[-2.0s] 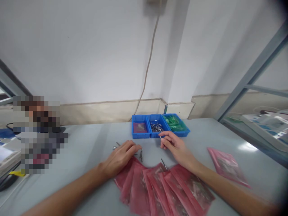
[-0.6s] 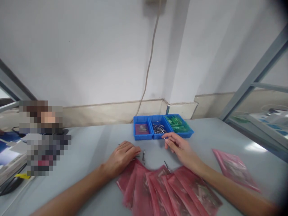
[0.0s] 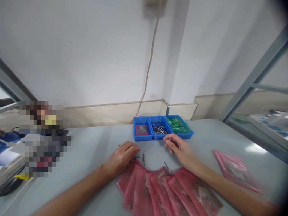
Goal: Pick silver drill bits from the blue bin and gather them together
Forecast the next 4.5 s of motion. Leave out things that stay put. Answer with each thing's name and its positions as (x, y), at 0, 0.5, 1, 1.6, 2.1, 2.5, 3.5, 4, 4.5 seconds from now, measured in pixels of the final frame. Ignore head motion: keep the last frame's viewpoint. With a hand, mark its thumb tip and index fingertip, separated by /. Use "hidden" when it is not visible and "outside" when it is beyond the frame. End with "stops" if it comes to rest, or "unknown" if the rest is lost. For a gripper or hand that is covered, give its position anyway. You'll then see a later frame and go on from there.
left hand: (135, 152)/(140, 152) (134, 151)/(140, 152) (132, 150)/(139, 152) (130, 149)/(138, 151) (128, 149)/(138, 152) (127, 147)/(135, 151) (127, 147)/(136, 151) (128, 146)/(137, 147) (131, 147)/(138, 148)
right hand: (166, 139)/(164, 141) (166, 140)/(163, 140) (165, 140)/(163, 141) (165, 140)/(162, 141) (165, 140)/(162, 141) (166, 140)/(165, 144) (163, 146)/(165, 148) (165, 143)/(162, 147) (165, 143)/(164, 145)

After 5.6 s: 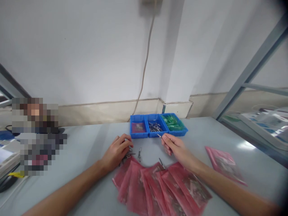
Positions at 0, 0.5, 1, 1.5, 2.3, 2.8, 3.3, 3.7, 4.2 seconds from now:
silver drill bit: (159, 136) (153, 143) (154, 141) (155, 138) (160, 137) hidden hidden hidden hidden
left hand: (127, 144)/(132, 147) (128, 145)/(132, 148) (127, 144)/(133, 146) (124, 145)/(134, 147) (126, 144)/(134, 146) (128, 144)/(136, 144) (129, 145)/(137, 142) (130, 145)/(136, 144) (131, 144)/(136, 142)
right hand: (163, 134)/(163, 145) (155, 143)/(159, 146) (156, 142)/(158, 143) (158, 140)/(156, 141) (160, 133)/(161, 139) (158, 141)/(153, 141) (151, 165)/(142, 157) (149, 176)/(138, 160) (149, 170)/(141, 158)

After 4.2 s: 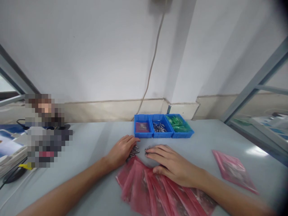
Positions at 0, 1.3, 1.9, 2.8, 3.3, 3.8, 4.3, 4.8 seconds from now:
silver drill bit: (147, 149) (150, 151) (149, 151) (153, 152) (155, 148) (161, 144) (163, 142) (161, 140)
silver drill bit: (147, 153) (153, 155) (151, 155) (152, 155) stops
left hand: (135, 144)/(140, 142) (136, 143)/(134, 145) (136, 143)/(134, 147) (139, 147)/(138, 147) (139, 148)/(138, 148) (140, 149)/(138, 150) stops
right hand: (154, 171)/(145, 158) (156, 156)/(151, 155) (155, 159)/(151, 156) (157, 155)/(152, 154) (160, 149)/(154, 150) (163, 145)/(162, 146) (166, 142)/(166, 144) (164, 141)/(168, 143)

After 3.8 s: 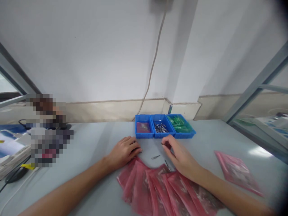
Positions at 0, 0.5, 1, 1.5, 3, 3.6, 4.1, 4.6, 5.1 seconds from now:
silver drill bit: (162, 144) (164, 143) (163, 140) (166, 136) (163, 141) (163, 138) (162, 141) stops
right hand: (165, 145)/(163, 147) (167, 142)/(167, 144) (166, 141)/(169, 144) (168, 137)/(164, 141) (164, 142)/(167, 145) (166, 140)/(165, 142) (165, 142)/(161, 145) (162, 144)/(164, 145) (161, 143)/(164, 144)

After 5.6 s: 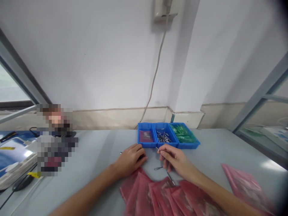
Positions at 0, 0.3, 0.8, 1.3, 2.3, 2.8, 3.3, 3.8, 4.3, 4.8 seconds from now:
silver drill bit: (158, 149) (163, 152) (166, 144) (163, 154) (163, 153) (165, 148) (167, 145) (164, 147) (169, 146) hidden
right hand: (160, 150)/(158, 154) (162, 152)/(166, 153) (168, 147)/(165, 149) (162, 153)/(168, 155) (162, 154)/(166, 156) (165, 150)/(165, 150) (168, 145)/(171, 155) (165, 150)/(167, 152) (170, 144)/(167, 149) (159, 168)/(159, 168)

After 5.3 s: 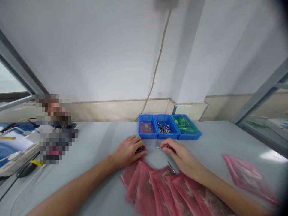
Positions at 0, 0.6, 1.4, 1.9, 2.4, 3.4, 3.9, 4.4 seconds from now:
silver drill bit: (161, 148) (167, 142) (167, 140) (165, 144) (165, 139) (168, 137) (170, 136) (168, 138)
right hand: (164, 147)/(162, 149) (167, 141)/(167, 143) (167, 141)/(167, 144) (165, 144)/(168, 146) (168, 141)/(164, 143) (168, 139)/(166, 141) (171, 137)/(171, 140) (170, 139)/(170, 144)

